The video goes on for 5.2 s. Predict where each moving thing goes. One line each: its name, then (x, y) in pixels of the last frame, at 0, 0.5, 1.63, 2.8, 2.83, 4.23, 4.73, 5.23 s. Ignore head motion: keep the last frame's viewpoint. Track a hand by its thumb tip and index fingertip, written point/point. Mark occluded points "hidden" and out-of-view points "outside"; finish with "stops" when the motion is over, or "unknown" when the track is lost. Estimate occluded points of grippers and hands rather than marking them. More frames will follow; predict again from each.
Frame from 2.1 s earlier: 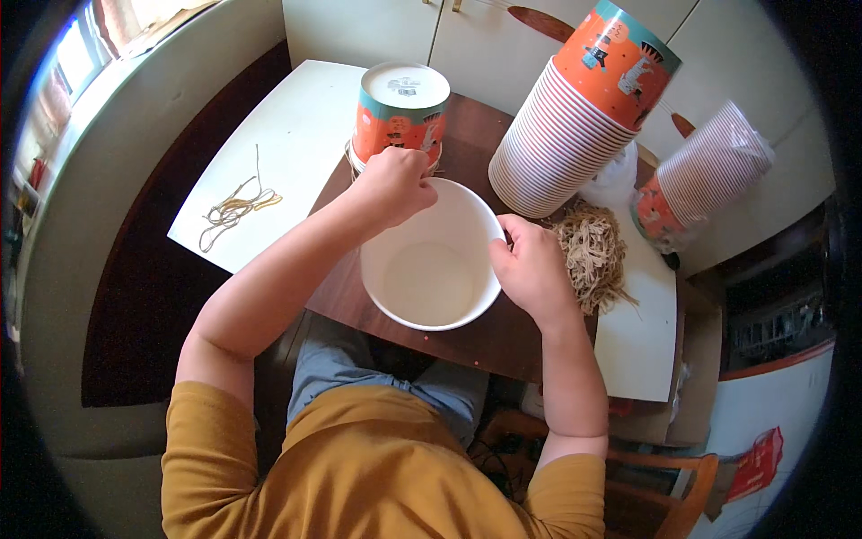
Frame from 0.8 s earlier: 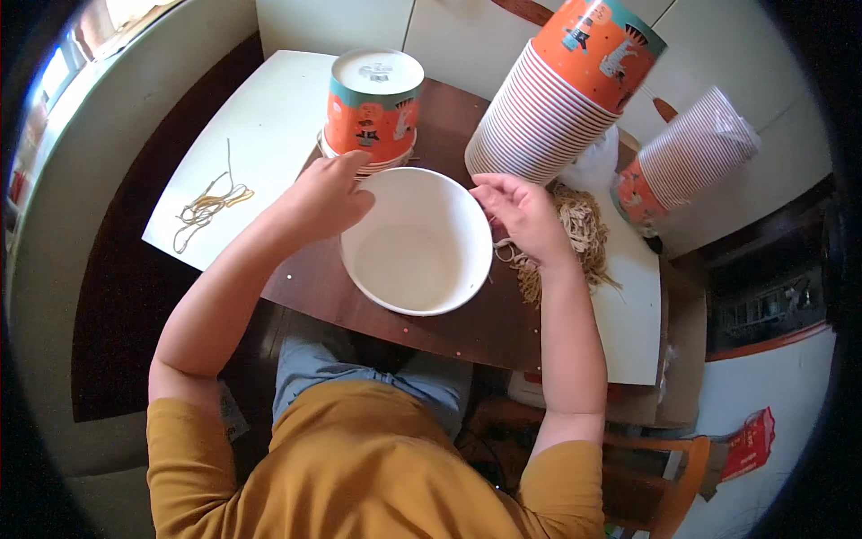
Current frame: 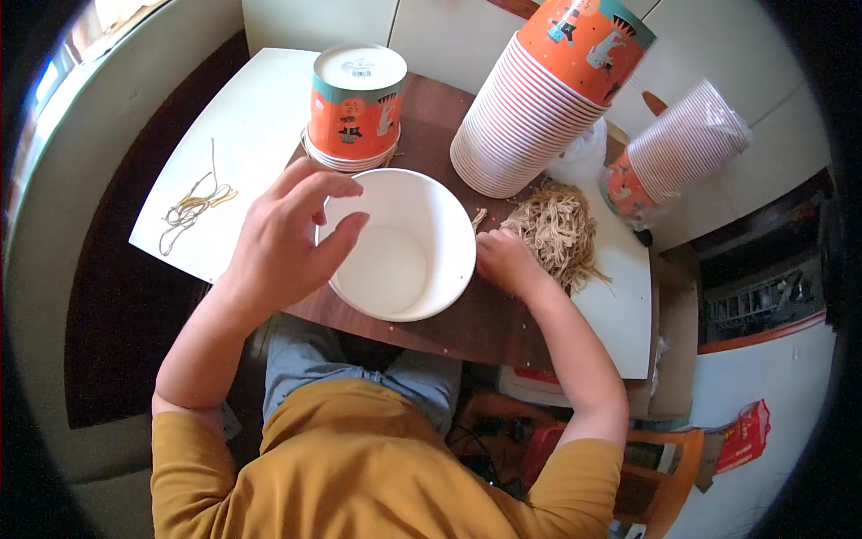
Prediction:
piece of beige twine: hidden (493, 231) (518, 222) (428, 222) (426, 222) (386, 206) (353, 215) (362, 221)
left hand: (354, 218)/(350, 189) (435, 265)/(442, 241) (490, 233)/(499, 222) (426, 217)/(420, 209) (420, 221)/(415, 212) (319, 214)/(329, 199) (336, 211)/(336, 210) (357, 216)/(358, 231)
right hand: (478, 257)/(477, 254) (504, 240)/(509, 236) (503, 220)/(503, 211) (433, 206)/(421, 193) (429, 210)/(418, 198) (394, 204)/(399, 203) (362, 218)/(368, 216) (373, 228)/(378, 220)

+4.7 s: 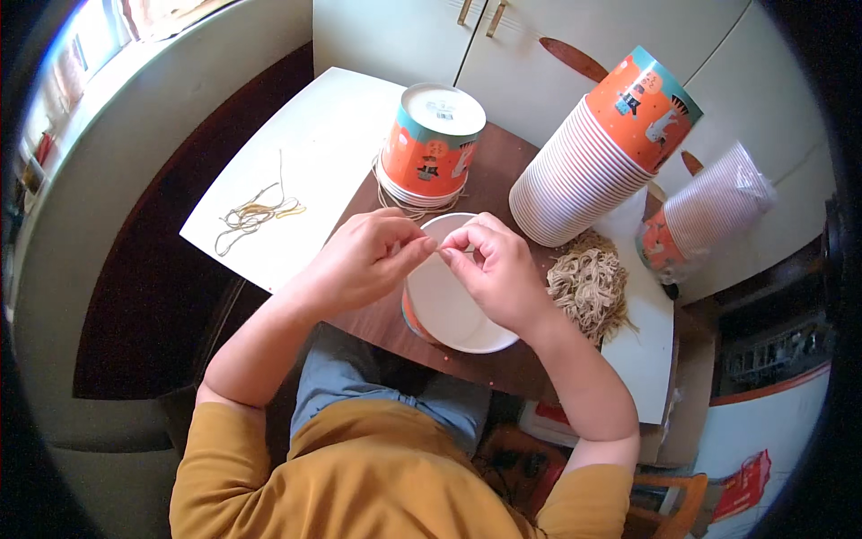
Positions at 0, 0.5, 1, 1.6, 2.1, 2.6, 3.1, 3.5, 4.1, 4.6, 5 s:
orange and teal paper bucket with white inside: (455, 294) (455, 294) (455, 294) (455, 294) (455, 294) (455, 294) (467, 287) (466, 289) (466, 259) stops
piece of beige twine: (439, 251) (451, 258) (457, 259) (442, 248) (518, 257) (516, 257) (518, 250) (445, 294) (437, 294) (455, 281) (427, 296)
left hand: (427, 245)/(423, 243) (447, 253)/(442, 266) (451, 263)/(445, 264) (408, 236)/(412, 227) (403, 242)/(410, 232) (406, 243)/(413, 233) (407, 256)/(405, 248) (393, 260)/(397, 262) (402, 265)/(409, 274) (411, 285)/(419, 275) (421, 304)/(422, 287)
right hand: (447, 254)/(452, 253) (461, 266)/(467, 259) (465, 266)/(470, 258) (443, 248)/(442, 254) (429, 242)/(431, 248) (422, 240)/(427, 249) (426, 256)/(428, 250) (448, 367)/(474, 288) (455, 323)/(468, 313) (494, 290)/(514, 286) (410, 344)/(410, 338)

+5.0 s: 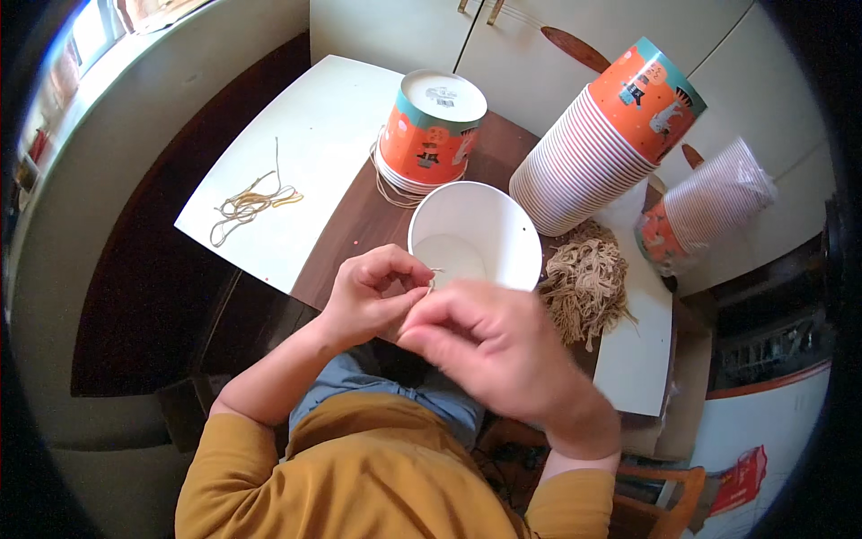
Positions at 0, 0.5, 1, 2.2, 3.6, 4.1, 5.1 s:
orange and teal paper bucket with white inside: (474, 245) (472, 245) (475, 244) (405, 209) (403, 212) (388, 213) (409, 201)
piece of beige twine: (431, 286) (391, 340) (405, 335) (397, 313) (406, 324) (405, 324) (395, 302)
left hand: (424, 294)/(425, 277) (414, 295)/(418, 280) (413, 298)/(420, 287) (405, 282)/(401, 279) (404, 295)/(406, 283) (398, 298)/(401, 287) (398, 283)/(402, 276)
right hand: (415, 336)/(415, 329) (451, 326)/(453, 282) (436, 296)/(441, 291) (416, 281)/(407, 275) (428, 276)/(417, 276) (421, 274)/(410, 271) (432, 263)/(434, 267)

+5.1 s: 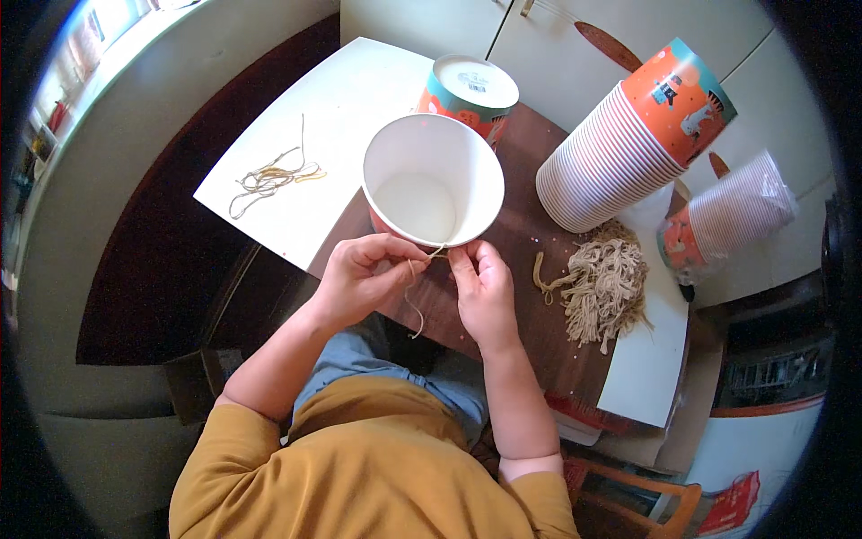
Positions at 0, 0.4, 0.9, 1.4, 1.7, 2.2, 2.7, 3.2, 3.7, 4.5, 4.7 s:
orange and teal paper bucket with white inside: (432, 183) (432, 182) (426, 187) (433, 195) (468, 203) (488, 249) (491, 257) stops
piece of beige twine: (411, 286) (414, 285) (418, 286) (433, 290) (413, 272) (435, 244) (489, 219) (485, 222) (487, 276) stops
left hand: (415, 266)/(420, 259) (417, 277)/(421, 266) (423, 284)/(428, 275) (428, 315)/(430, 308) (401, 274)/(407, 272) (331, 154)/(344, 147) (442, 178)/(454, 178) (413, 145)/(420, 146) (460, 194)/(458, 191) (485, 209)/(481, 198) (485, 201)/(482, 190)
right hand: (451, 248)/(453, 253) (446, 269)/(453, 247) (431, 271)/(437, 259) (437, 267)/(442, 259) (460, 270)/(458, 262) (537, 315)/(542, 281) (497, 215)/(477, 238) (528, 259)/(522, 274) (508, 239)/(525, 196) (495, 205)/(484, 209) (496, 201)/(487, 205)

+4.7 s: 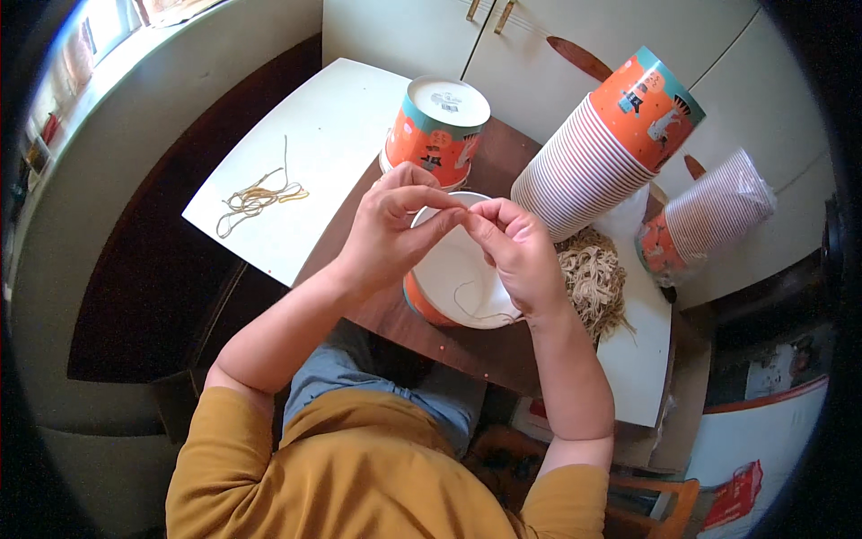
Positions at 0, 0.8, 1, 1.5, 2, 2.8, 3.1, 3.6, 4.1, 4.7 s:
orange and teal paper bucket with white inside: (459, 269) (459, 269) (459, 269) (459, 269) (482, 274) (481, 292) (481, 303) (488, 297) (481, 284) (463, 253)
piece of beige twine: (459, 292) (469, 292) (469, 299) (467, 295) (473, 294) (433, 300) (429, 263) (432, 272) (432, 285) (436, 303)
left hand: (458, 217)/(455, 207) (431, 228)/(434, 227) (426, 219)/(431, 220) (431, 226)/(437, 221) (424, 251)/(425, 245) (428, 307)/(438, 294) (420, 302)/(422, 298) (418, 299)/(422, 295) (414, 311)/(419, 303) (428, 309)/(430, 302)
right hand: (469, 216)/(461, 221) (466, 236)/(469, 237) (462, 234)/(462, 238) (456, 229)/(456, 236) (443, 245)/(447, 252) (445, 316)/(457, 303) (465, 232)/(480, 213) (438, 308)/(432, 287) (440, 308)/(447, 307) (445, 315)/(455, 316)

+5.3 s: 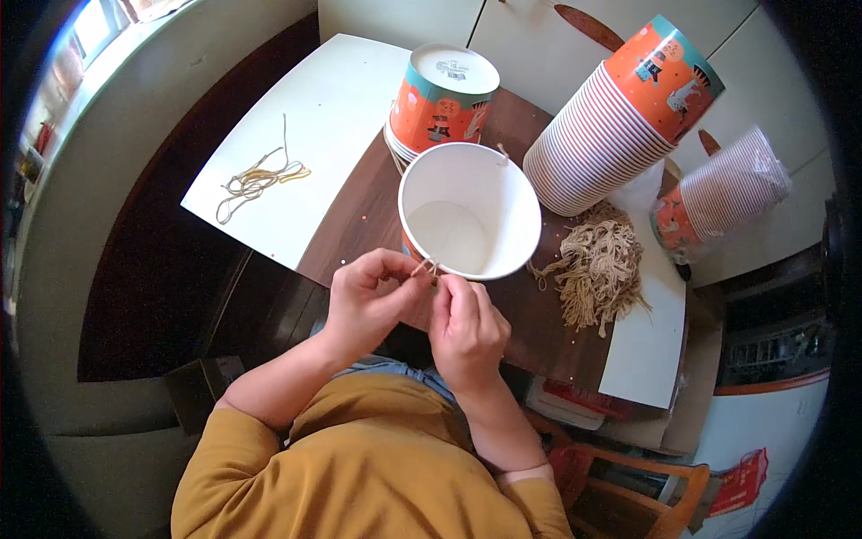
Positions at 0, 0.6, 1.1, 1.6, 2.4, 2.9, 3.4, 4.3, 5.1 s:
orange and teal paper bucket with white inside: (467, 213) (418, 190) (418, 193) (423, 198) (412, 190) (424, 185) (435, 195) (466, 224) (452, 49)
piece of beige twine: (431, 267) (419, 210) (417, 205) (412, 210) (409, 199) (414, 187) (416, 208) (447, 211) (441, 199)
left hand: (423, 280)/(418, 271) (407, 270)/(404, 263) (404, 279)/(407, 263) (410, 285)/(414, 270) (393, 279)/(397, 273) (400, 270)/(397, 270) (419, 265)/(415, 260) (378, 243)/(382, 256) (408, 89)/outside
right hand: (444, 285)/(449, 280) (425, 264)/(414, 257) (431, 266)/(421, 258) (430, 268)/(423, 262) (425, 259)/(414, 257) (423, 261)/(412, 251) (423, 276)/(438, 261) (509, 226)/(534, 192) (505, 90)/(528, 39)

